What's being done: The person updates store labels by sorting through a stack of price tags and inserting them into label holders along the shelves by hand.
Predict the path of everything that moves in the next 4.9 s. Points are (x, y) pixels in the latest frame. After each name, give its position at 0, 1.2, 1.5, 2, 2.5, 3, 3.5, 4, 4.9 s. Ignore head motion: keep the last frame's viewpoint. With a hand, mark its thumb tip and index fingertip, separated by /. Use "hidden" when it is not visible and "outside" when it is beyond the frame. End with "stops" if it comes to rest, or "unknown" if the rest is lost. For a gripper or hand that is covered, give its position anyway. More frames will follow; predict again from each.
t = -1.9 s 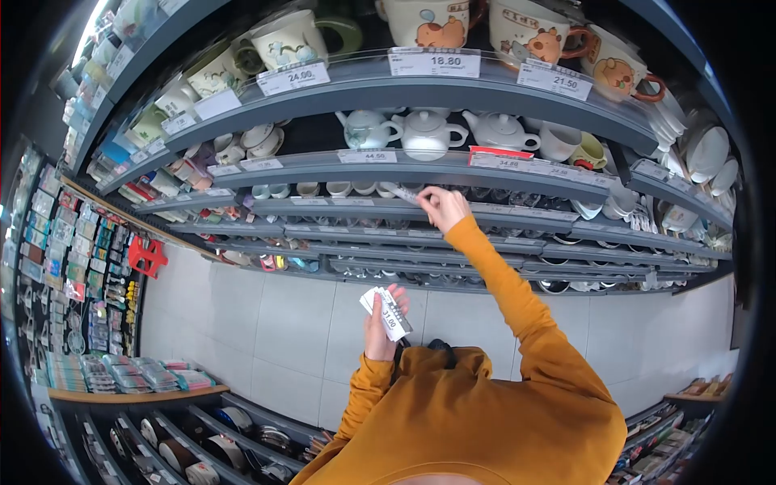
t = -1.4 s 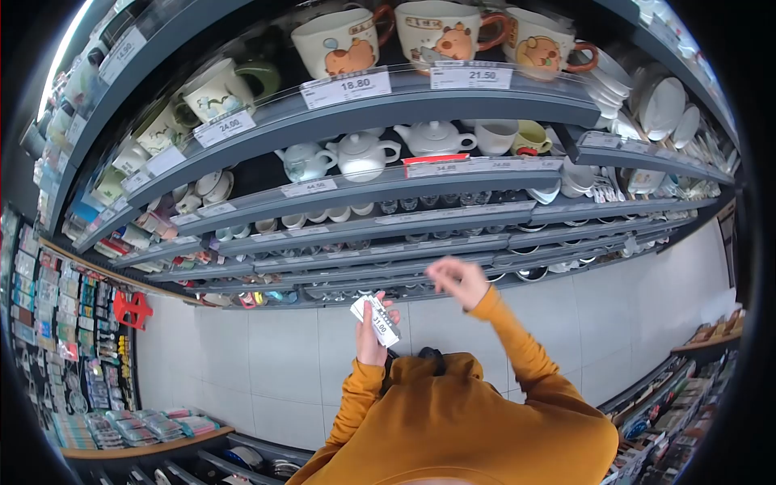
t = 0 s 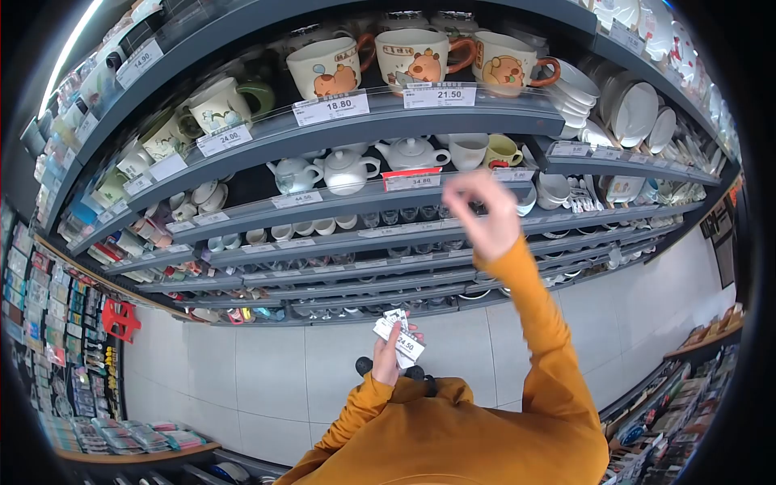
stack of white price tags: (399, 338) (395, 340) (402, 342) (407, 309) (435, 278) (536, 321) (581, 322) (579, 289) (568, 301)
white 4.00 price tag: hidden hidden hidden (455, 216) (439, 300) hidden hidden hidden hidden
white 9.80 price tag: (570, 149) (570, 149) (570, 149) (570, 149) (570, 149) (570, 149) (570, 149) (590, 176) hidden
left hand: (396, 323)/(407, 314) (393, 323)/(403, 315) (404, 325)/(416, 322) (410, 292)/(427, 291) (445, 269)/(452, 270) (534, 306)/(541, 311) (589, 313)/(592, 320) (572, 274)/(584, 270) (568, 286)/(557, 278)
right hand: (452, 198)/(454, 186) (444, 313)/(444, 313) (471, 244)/(477, 229) (472, 217)/(475, 213) (444, 297)/(445, 303) (543, 299)/(534, 297) (615, 165)/(613, 152) (617, 182)/(615, 180) (572, 216)/(571, 208)

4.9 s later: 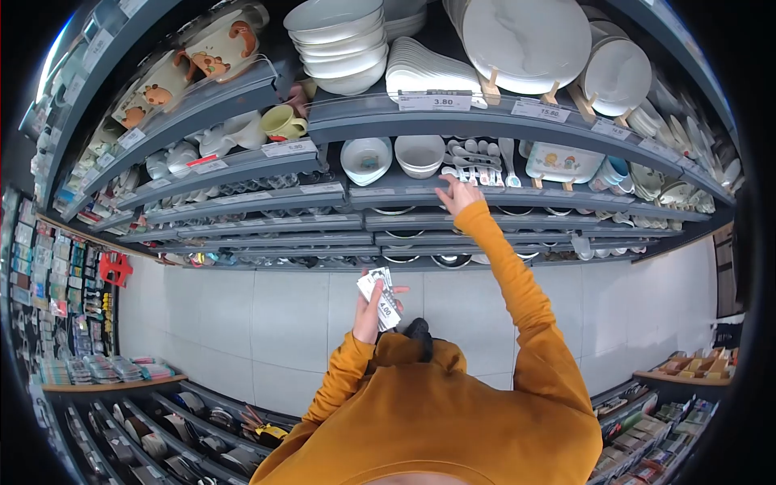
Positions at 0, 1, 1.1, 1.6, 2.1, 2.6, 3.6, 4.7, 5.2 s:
stack of white price tags: (381, 298) (440, 256) (442, 247) (448, 229) (541, 254) (586, 285) (583, 269) (655, 271) (654, 283)
white 19.80 price tag: (541, 110) (541, 110) (541, 110) (573, 101) (545, 258) hidden hidden hidden hidden
white price tag: hidden hidden hidden hidden (667, 154) (667, 154) (664, 153) (641, 267) hidden
left hand: (376, 281)/(380, 266) (452, 242)/(460, 242) (455, 233)/(464, 236) (452, 208)/(467, 219) (542, 236)/(548, 240) (589, 263)/(586, 259) (590, 252)/(590, 250) (654, 257)/(655, 257) (657, 268)/(651, 264)
right hand: (438, 191)/(443, 179) (531, 198)/(535, 188) (565, 149)/(573, 129) (584, 112)/(584, 109) (572, 258)/(566, 263) (603, 196)/(604, 192) (679, 160)/(681, 151) (656, 269)/(652, 269) (656, 210)/(656, 204)

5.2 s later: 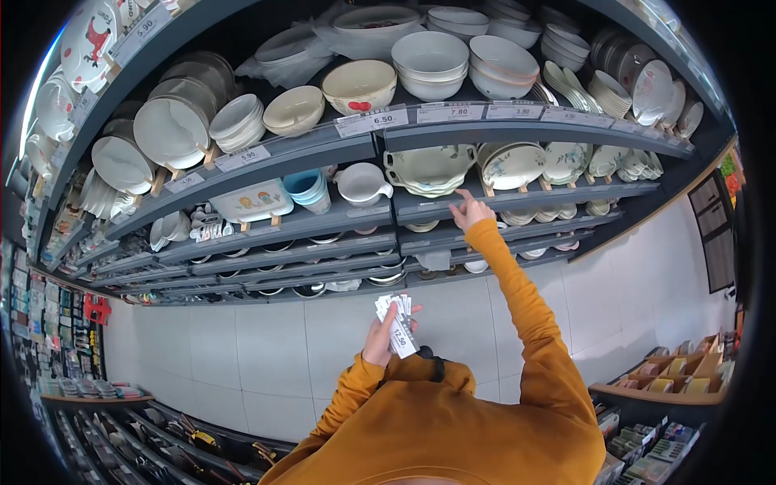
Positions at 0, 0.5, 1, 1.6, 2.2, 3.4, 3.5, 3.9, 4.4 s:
stack of white price tags: (396, 324) (400, 274) (444, 269) (499, 275) (517, 273) (555, 288) (555, 291) (561, 278) (554, 230)
white price tag: hidden hidden hidden (627, 127) (627, 127) (567, 284) (563, 294) hidden hidden
left hand: (391, 303)/(405, 294) (393, 249)/(410, 246) (454, 253)/(463, 258) (498, 254)/(511, 257) (507, 255)/(522, 251) (555, 271)/(562, 272) (555, 273)/(562, 276) (563, 258)/(567, 259) (551, 211)/(551, 210)
right hand: (452, 207)/(457, 197) (455, 233)/(456, 239) (540, 141)/(555, 118) (550, 111)/(549, 112) (542, 269)/(535, 266) (573, 265)/(571, 269) (573, 273)/(568, 279) (584, 211)/(585, 206) (590, 184)/(589, 188)

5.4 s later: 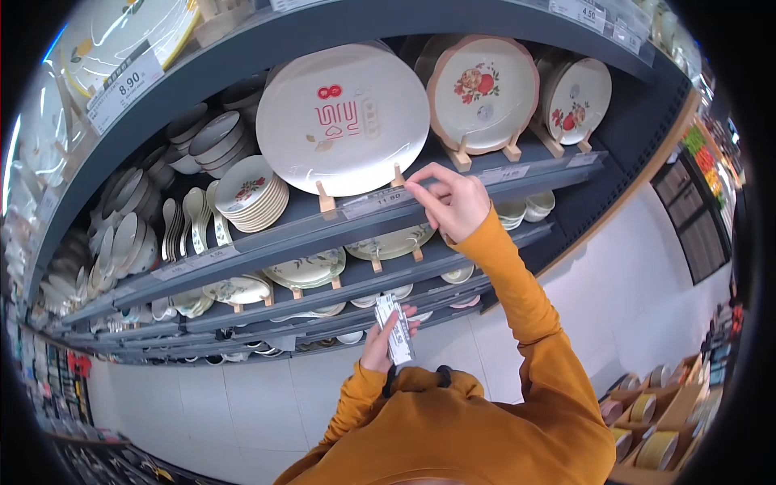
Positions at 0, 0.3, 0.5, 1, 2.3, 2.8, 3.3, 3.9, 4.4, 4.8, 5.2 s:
stack of white price tags: (394, 329) (407, 342) (415, 339) (445, 342) (502, 332) (488, 341) (441, 393) outside outside (236, 463) (203, 424)
white 11.80 price tag: (377, 201) (426, 230) (423, 325) hidden hidden hidden hidden hidden hidden hidden hidden
white 14.90 price tag: (582, 159) (582, 159) (582, 159) (582, 159) (580, 160) (518, 290) hidden hidden hidden hidden hidden
left hand: (394, 313)/(404, 306) (391, 329)/(402, 316) (401, 328)/(411, 314) (439, 329)/(445, 319) (505, 322)/(504, 313) (485, 331)/(480, 319) (434, 385)/(435, 374) outside outside (221, 452)/(222, 443) (191, 415)/(198, 405)
right hand: (414, 187)/(417, 188) (465, 239)/(463, 237) (448, 322)/(446, 325) (487, 252)/(488, 244) (587, 167)/(585, 153) (527, 284)/(531, 286) (454, 383)/(457, 390) outside/(324, 482) (228, 450)/(231, 445) (169, 332)/(170, 323) (159, 325)/(163, 324)

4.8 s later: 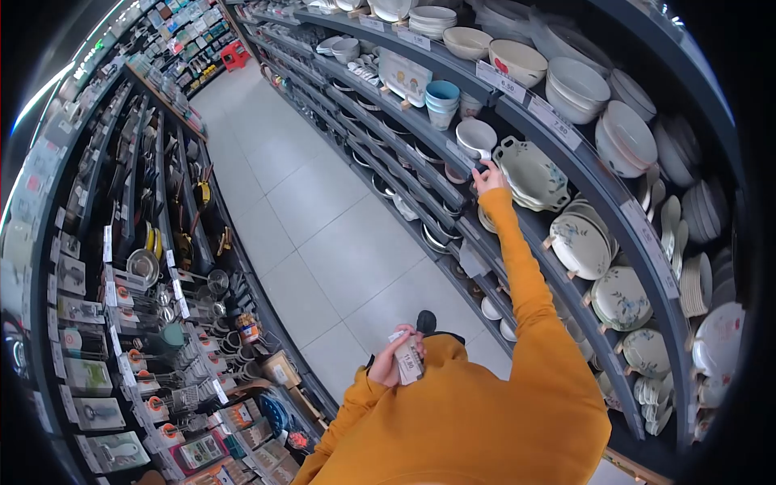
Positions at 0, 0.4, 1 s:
stack of white price tags: (406, 358) (410, 283) (391, 217)
left hand: (406, 335)/(414, 324) (414, 264)/(422, 258) (396, 201)/(404, 201)
right hand: (473, 170)/(479, 165) (484, 160)/(486, 163) (426, 117)/(439, 101)

